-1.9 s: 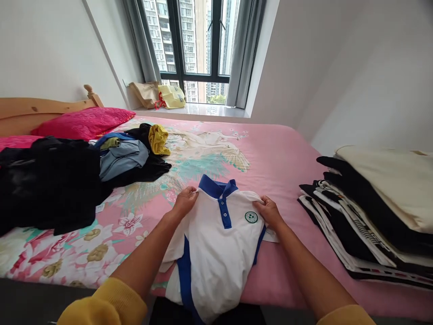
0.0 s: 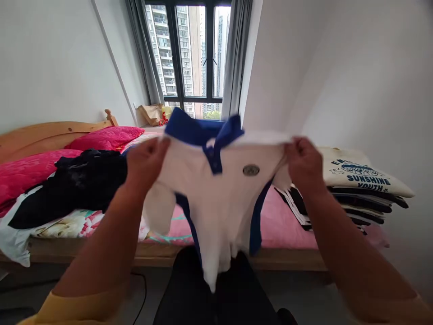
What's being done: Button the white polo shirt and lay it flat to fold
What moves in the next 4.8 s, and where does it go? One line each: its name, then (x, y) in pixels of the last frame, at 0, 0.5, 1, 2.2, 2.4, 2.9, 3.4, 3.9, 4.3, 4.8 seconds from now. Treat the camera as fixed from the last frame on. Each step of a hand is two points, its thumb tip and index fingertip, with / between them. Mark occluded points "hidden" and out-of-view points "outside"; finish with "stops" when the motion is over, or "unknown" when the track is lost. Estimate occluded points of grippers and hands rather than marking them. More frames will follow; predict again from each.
white polo shirt with blue collar: (216, 194) (213, 195) (213, 195) (215, 205) (215, 205) (214, 204) (214, 201) stops
left hand: (171, 160)/(168, 172) (192, 216)/(187, 226) (197, 219)/(202, 221) (197, 242)/(196, 235) (200, 245)/(200, 236) (195, 233)/(196, 231) (202, 230)/(202, 221) (201, 240)/(203, 233) (207, 216)/(210, 208) (196, 219)/(197, 215)
right hand: (281, 161)/(278, 165) (262, 216)/(258, 217) (235, 206)/(236, 207) (244, 232)/(242, 233) (243, 230)/(241, 228) (241, 222)/(239, 222) (227, 227)/(225, 217) (223, 213)/(220, 212) (221, 217)/(217, 215) (237, 229)/(237, 226)

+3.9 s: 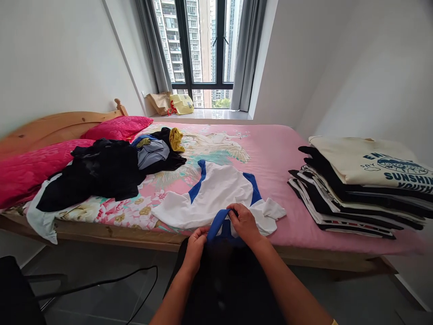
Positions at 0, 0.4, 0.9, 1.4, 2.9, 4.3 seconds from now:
left hand: (208, 236)/(210, 229) (215, 212)/(218, 204) (203, 214)/(205, 210) (204, 214)/(206, 211) (228, 204)/(227, 209) (186, 237)/(192, 228)
right hand: (232, 210)/(228, 209) (229, 214)/(225, 211) (247, 227)/(246, 224) (251, 224)/(251, 221) (243, 225)/(242, 225) (265, 238)/(263, 241)

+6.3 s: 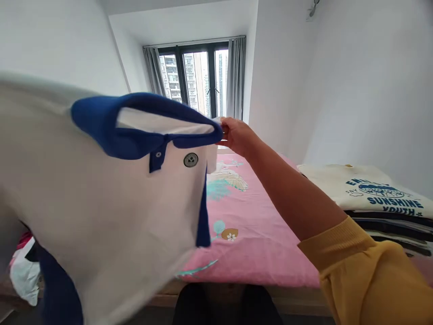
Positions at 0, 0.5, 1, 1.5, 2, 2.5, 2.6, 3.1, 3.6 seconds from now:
white polo shirt with blue collar: (129, 212) (237, 231) (241, 241) (238, 241) (242, 242) (240, 237) (239, 236) (236, 244) (235, 247)
right hand: (218, 123)/(216, 127) (312, 175)/(308, 178) outside (312, 284)/(313, 287) (318, 281)/(322, 283) (320, 280)/(323, 282) (318, 279)/(321, 281) (313, 277)/(314, 281) (324, 270)/(327, 276)

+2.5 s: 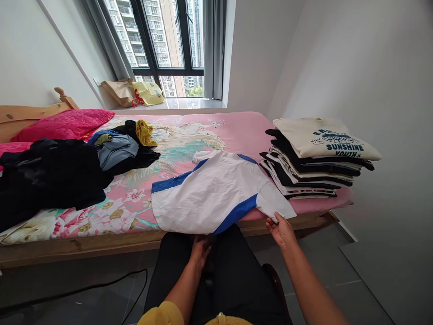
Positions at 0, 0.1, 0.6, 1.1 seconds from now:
white polo shirt with blue collar: (213, 191) (212, 191) (209, 197) (208, 199)
left hand: (208, 237)/(203, 232) (207, 235)/(205, 232) (213, 253)/(211, 257) (208, 268)/(202, 271)

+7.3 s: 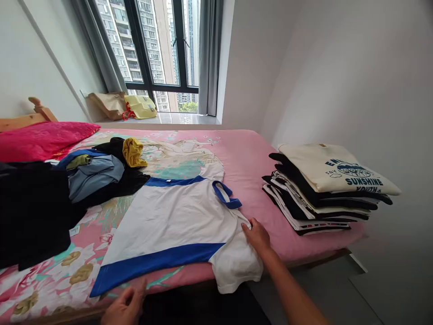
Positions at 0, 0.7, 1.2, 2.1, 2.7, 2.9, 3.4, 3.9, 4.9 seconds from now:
white polo shirt with blue collar: (177, 224) (188, 206) (194, 209) (195, 218) (200, 222) (202, 226) (204, 229) (195, 224) (200, 223)
left hand: (147, 278)/(140, 301) (224, 179)/(222, 178) (254, 186)/(254, 183) (236, 277)/(228, 276) (202, 307)/(201, 307) (124, 300)/(114, 297) (106, 304)/(103, 307) (176, 248)/(182, 238) (166, 199)/(167, 192)
right hand: (245, 224)/(248, 225) (251, 223)/(250, 230) (259, 233)/(253, 236) (259, 211)/(257, 217) (262, 259)/(261, 263) unknown

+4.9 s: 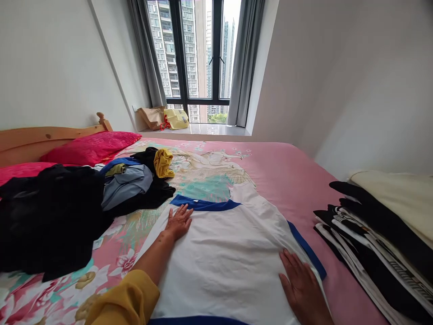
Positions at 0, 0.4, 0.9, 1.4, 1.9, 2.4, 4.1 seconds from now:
white polo shirt with blue collar: (227, 257) (232, 255) (223, 257) (225, 259) (225, 259) (218, 253) (220, 266)
left hand: (190, 218)/(191, 209) (185, 197)/(186, 193) (182, 195)/(183, 194) (209, 197)/(208, 194) (237, 215)/(236, 208) (257, 249)/(256, 232) (287, 311)/(281, 279)
right hand: (281, 276)/(281, 254) (283, 274)/(281, 252) (282, 273)/(281, 251) (283, 270)/(282, 249) (285, 269)/(283, 249) (301, 224)/(295, 220) (325, 313)/(315, 286)

